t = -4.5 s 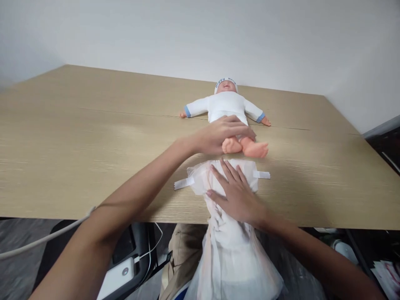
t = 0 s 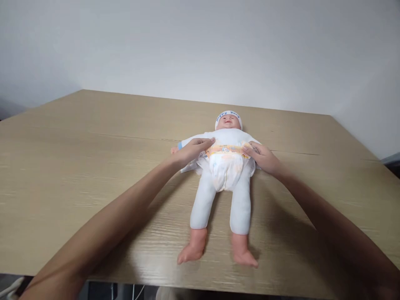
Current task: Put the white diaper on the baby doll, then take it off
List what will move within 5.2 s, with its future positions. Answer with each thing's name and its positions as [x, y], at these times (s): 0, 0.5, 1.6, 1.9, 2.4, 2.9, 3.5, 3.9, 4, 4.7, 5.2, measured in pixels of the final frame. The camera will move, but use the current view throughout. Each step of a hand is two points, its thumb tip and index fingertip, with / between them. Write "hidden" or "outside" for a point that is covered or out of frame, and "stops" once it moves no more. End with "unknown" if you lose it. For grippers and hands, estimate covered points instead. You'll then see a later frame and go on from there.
white diaper: [225, 166] [225, 173] [225, 174] [225, 175] [224, 176] [224, 170] stops
left hand: [218, 138]/[204, 153] [251, 158]/[246, 154] [249, 167]/[245, 155] [247, 165]/[243, 150] [245, 165]/[244, 150] [199, 159]/[199, 153] [192, 162]/[188, 167] [192, 153]/[188, 162] [196, 150]/[192, 160] [219, 160]/[211, 160] [213, 154]/[207, 150]

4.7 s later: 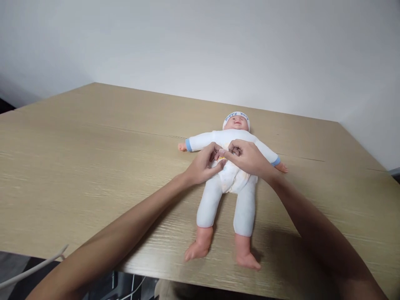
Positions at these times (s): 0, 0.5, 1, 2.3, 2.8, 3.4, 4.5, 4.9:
left hand: [227, 160]/[218, 159] [222, 153]/[215, 149] [220, 199]/[214, 196] [229, 184]/[220, 184] [228, 185]/[216, 187] [226, 185]/[214, 174] [230, 178]/[229, 179] [226, 173]/[226, 176]
right hand: [222, 150]/[234, 158] [233, 155]/[241, 157] [245, 213]/[243, 216] [239, 191]/[239, 186] [238, 198]/[237, 188] [242, 185]/[248, 186] [239, 186]/[236, 186] [240, 186]/[240, 186]

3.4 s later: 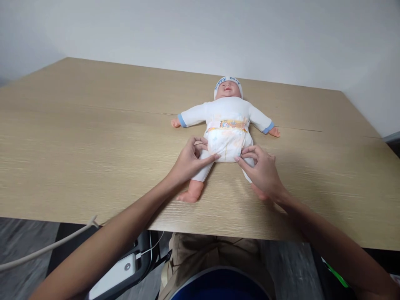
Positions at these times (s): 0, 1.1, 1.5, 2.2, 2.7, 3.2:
left hand: [220, 156]/[208, 147] [223, 147]/[223, 150] [218, 143]/[220, 148] [216, 151]/[210, 155] [212, 124]/[208, 117] [219, 113]/[210, 119]
right hand: [236, 155]/[242, 156] [233, 156]/[231, 157] [234, 156]/[235, 157] [236, 163]/[237, 156] [253, 126]/[251, 123] [237, 115]/[243, 123]

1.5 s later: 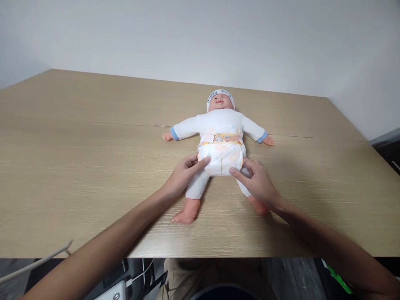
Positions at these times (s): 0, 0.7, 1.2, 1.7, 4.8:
white diaper: [221, 155] [223, 155] [223, 155] [221, 151] outside
left hand: [213, 158]/[215, 161] [211, 165]/[205, 169] [206, 137]/[201, 130] [213, 126]/[203, 132] unknown
right hand: [230, 169]/[230, 169] [232, 176]/[232, 168] [247, 139]/[245, 134] [231, 127]/[238, 133] unknown

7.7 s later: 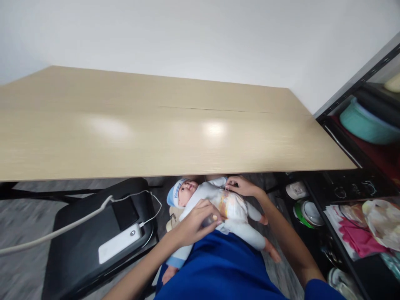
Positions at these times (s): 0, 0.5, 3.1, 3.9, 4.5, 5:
baby doll in white outfit: [211, 205] [211, 205] [203, 221] [199, 224] [196, 236] [214, 203]
white diaper: [231, 209] [231, 210] [216, 178] [215, 183] [216, 178] [216, 178]
left hand: [220, 224]/[221, 227] [218, 255]/[219, 260] [236, 245]/[237, 228] [239, 247]/[239, 232] [172, 250]/[166, 240] [175, 203]/[172, 177]
right hand: [224, 189]/[225, 190] [224, 190]/[225, 192] [223, 188]/[223, 179] [220, 191]/[215, 178] [200, 198]/[197, 195] [239, 163]/[238, 163]

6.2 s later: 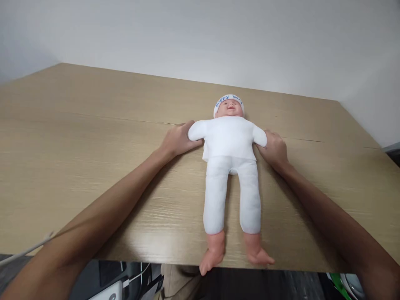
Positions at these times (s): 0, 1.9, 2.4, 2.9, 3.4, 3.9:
baby doll in white outfit: [229, 148] [239, 129] stops
left hand: [202, 140]/[196, 131] outside/[212, 281] unknown
right hand: [257, 140]/[260, 138] [290, 235]/[295, 223] [247, 252]/[256, 250] unknown

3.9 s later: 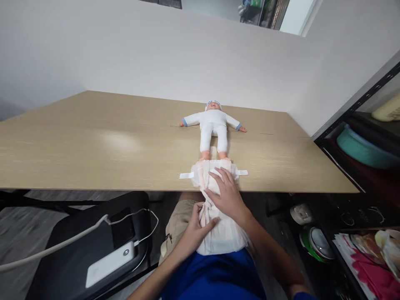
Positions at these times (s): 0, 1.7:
baby doll in white outfit: [213, 122] [209, 114]
white diaper: [217, 207] [213, 182]
left hand: [220, 217]/[210, 206] [218, 126]/[222, 119]
right hand: [205, 188]/[207, 172] [201, 160]/[200, 152]

